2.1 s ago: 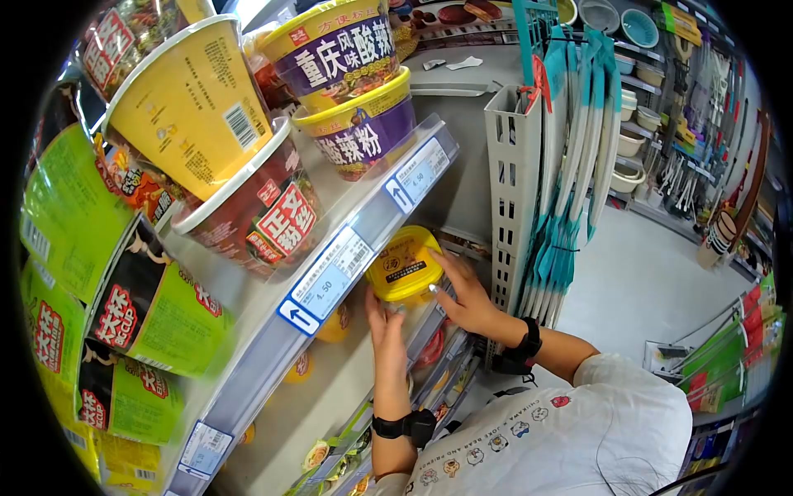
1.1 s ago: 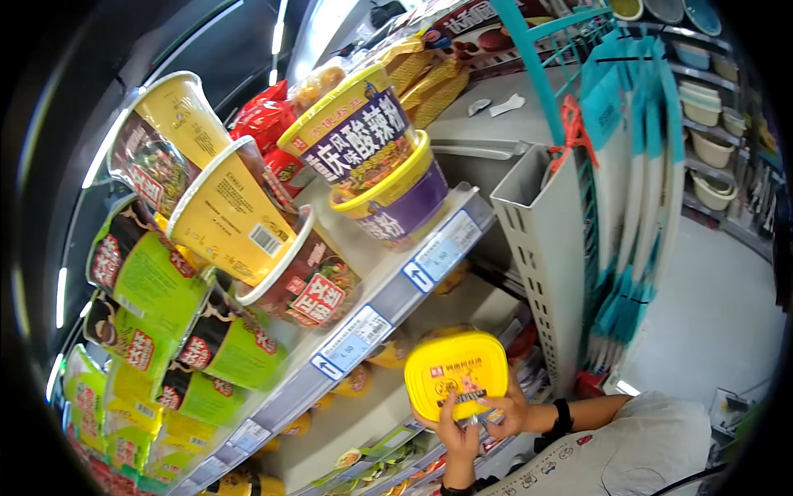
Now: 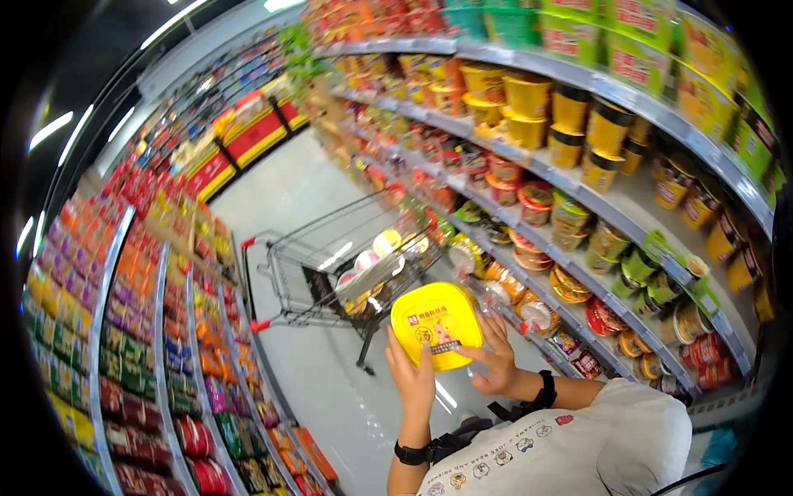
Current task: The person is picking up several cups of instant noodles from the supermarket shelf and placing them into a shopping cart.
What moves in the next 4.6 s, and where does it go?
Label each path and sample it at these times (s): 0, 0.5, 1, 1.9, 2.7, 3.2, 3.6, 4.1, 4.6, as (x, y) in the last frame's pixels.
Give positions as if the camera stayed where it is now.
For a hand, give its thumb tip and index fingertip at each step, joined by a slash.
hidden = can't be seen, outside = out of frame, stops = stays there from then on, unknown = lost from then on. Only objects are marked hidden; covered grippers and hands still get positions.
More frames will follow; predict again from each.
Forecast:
square yellow-lidded noodle tub: (436, 326) (395, 277) (399, 229) (353, 284) (350, 299) stops
left hand: (425, 348)/(394, 328) (386, 287)/(374, 284) (386, 231)/(382, 232) (327, 272)/(333, 276) (321, 269)/(330, 267) (422, 201)/(437, 206) (536, 199)/(544, 197) (604, 191)/(622, 183) (654, 210)/(668, 200)
right hand: (471, 371)/(461, 349) (414, 275)/(412, 246) (404, 205)/(401, 192) (332, 256)/(340, 266) (339, 260)/(345, 260) (450, 237)/(455, 235) (568, 272)/(573, 265) (624, 208)/(629, 200) (666, 243)/(675, 231)

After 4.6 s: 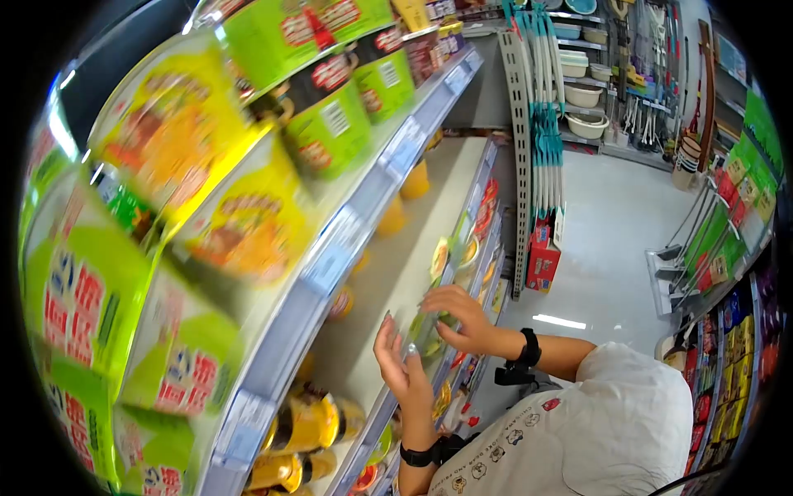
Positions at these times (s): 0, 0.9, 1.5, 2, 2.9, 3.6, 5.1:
yellow and black Big Cup noodle cup: (414, 179) (414, 179) (418, 186) (465, 160) (631, 399) (614, 486) hidden
left hand: (410, 350)/(388, 323) (456, 186)/(428, 173) (438, 170)/(405, 167) (490, 139)/(449, 151) (672, 372)/(670, 410) (651, 470)/outside unknown
right hand: (443, 323)/(429, 310) (489, 165)/(480, 141) (410, 130)/(399, 142) (481, 125)/(462, 118) (663, 360)/(638, 374) (633, 471)/(609, 492) unknown

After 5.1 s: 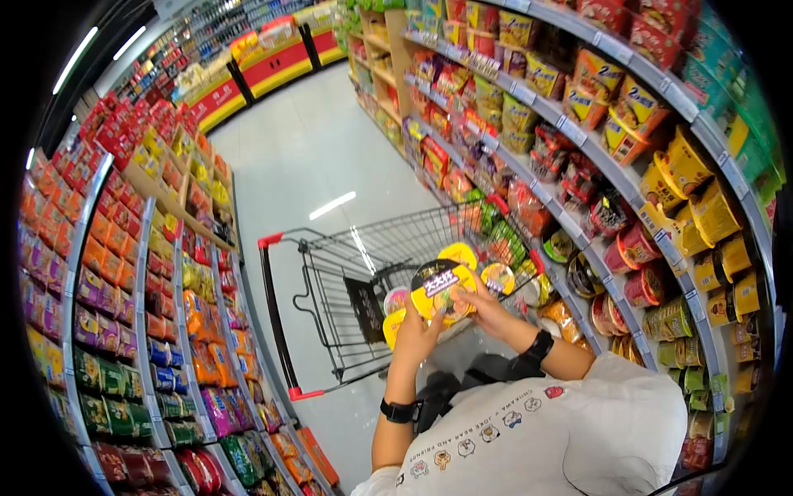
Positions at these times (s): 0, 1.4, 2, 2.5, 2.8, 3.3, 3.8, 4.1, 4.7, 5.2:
yellow and black Big Cup noodle cup: (442, 291) (391, 271) (386, 276) stops
left hand: (439, 313)/(410, 289) (387, 282)/(371, 290) (376, 293)/(385, 293) (500, 317)/(498, 316) (619, 379)/(609, 376) (666, 443)/(659, 453) unknown
right hand: (462, 294)/(461, 270) (400, 264)/(404, 256) (441, 282)/(437, 274) (556, 350)/(557, 334) (626, 418)/(633, 406) (648, 479)/(654, 473) (715, 450)/(722, 443) unknown

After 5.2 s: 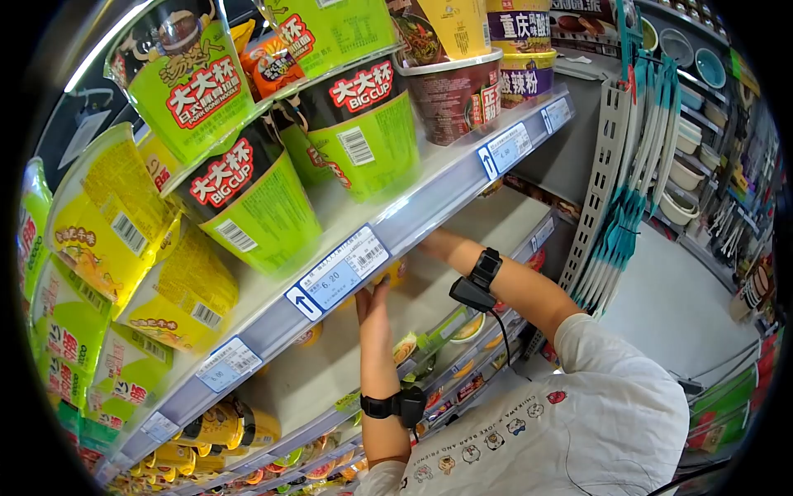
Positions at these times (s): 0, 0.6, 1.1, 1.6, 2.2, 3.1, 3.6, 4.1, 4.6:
yellow and black Big Cup noodle cup: (390, 273) (436, 279) (470, 358) outside outside outside outside outside outside
left hand: (384, 283)/(357, 258) (448, 297)/(395, 281) (468, 373)/(424, 369) outside unknown
right hand: (386, 219)/(381, 220) (470, 295)/(471, 238) (505, 379)/(512, 316) outside outside outside outside outside outside

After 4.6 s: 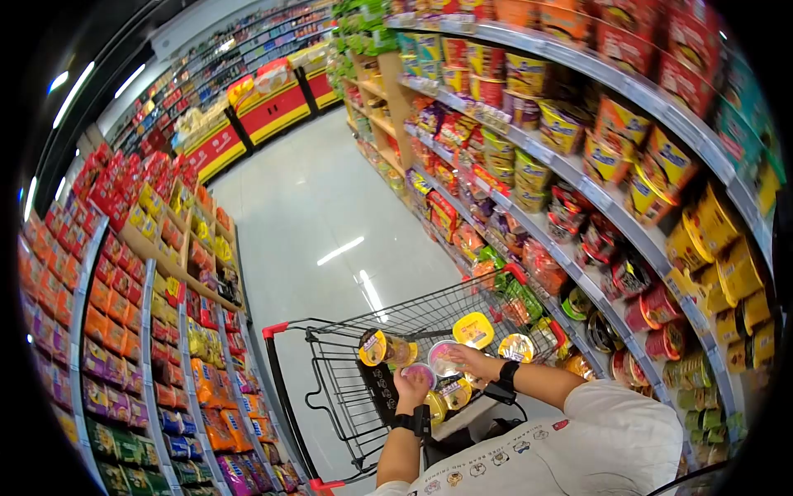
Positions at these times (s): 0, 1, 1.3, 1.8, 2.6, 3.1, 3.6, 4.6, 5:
left hand: (398, 366)/(410, 367) (478, 462)/(490, 443) outside/(469, 493) outside unknown
right hand: (453, 346)/(447, 350) (581, 419)/(564, 409) (538, 483)/(521, 470) outside unknown

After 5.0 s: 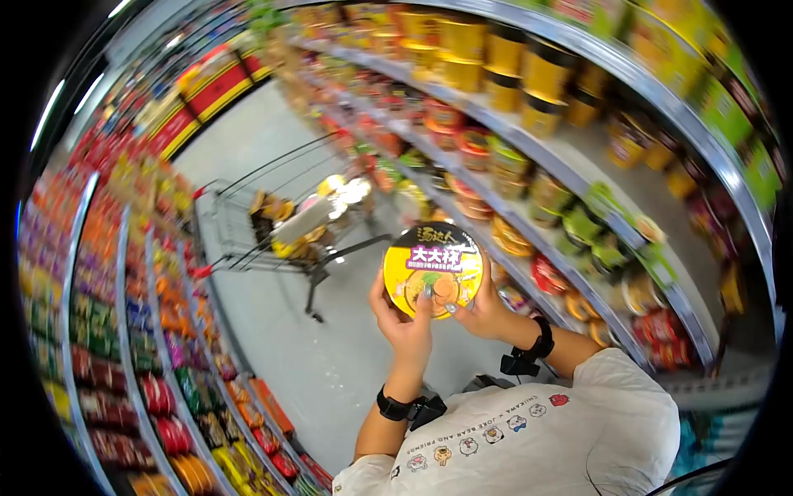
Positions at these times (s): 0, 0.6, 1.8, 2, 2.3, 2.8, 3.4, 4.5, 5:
yellow and black Big Cup noodle cup: (432, 270) (235, 290) (285, 151) (273, 168) (264, 193) (257, 201) (264, 180) hidden hidden
left hand: (425, 290)/(385, 268) (227, 300)/(218, 292) (290, 170)/(283, 170) (280, 187)/(279, 189) (271, 209)/(270, 216) (267, 220)/(270, 226) (351, 169)/(344, 161) (586, 133)/(597, 118) (611, 144)/(612, 122)
right hand: (445, 304)/(467, 242) (258, 314)/(264, 273) (301, 170)/(307, 157) (287, 179)/(293, 171) (276, 196)/(283, 192) (266, 202)/(273, 202) (368, 180)/(375, 174) (653, 141)/(660, 146) (656, 129)/(657, 129)

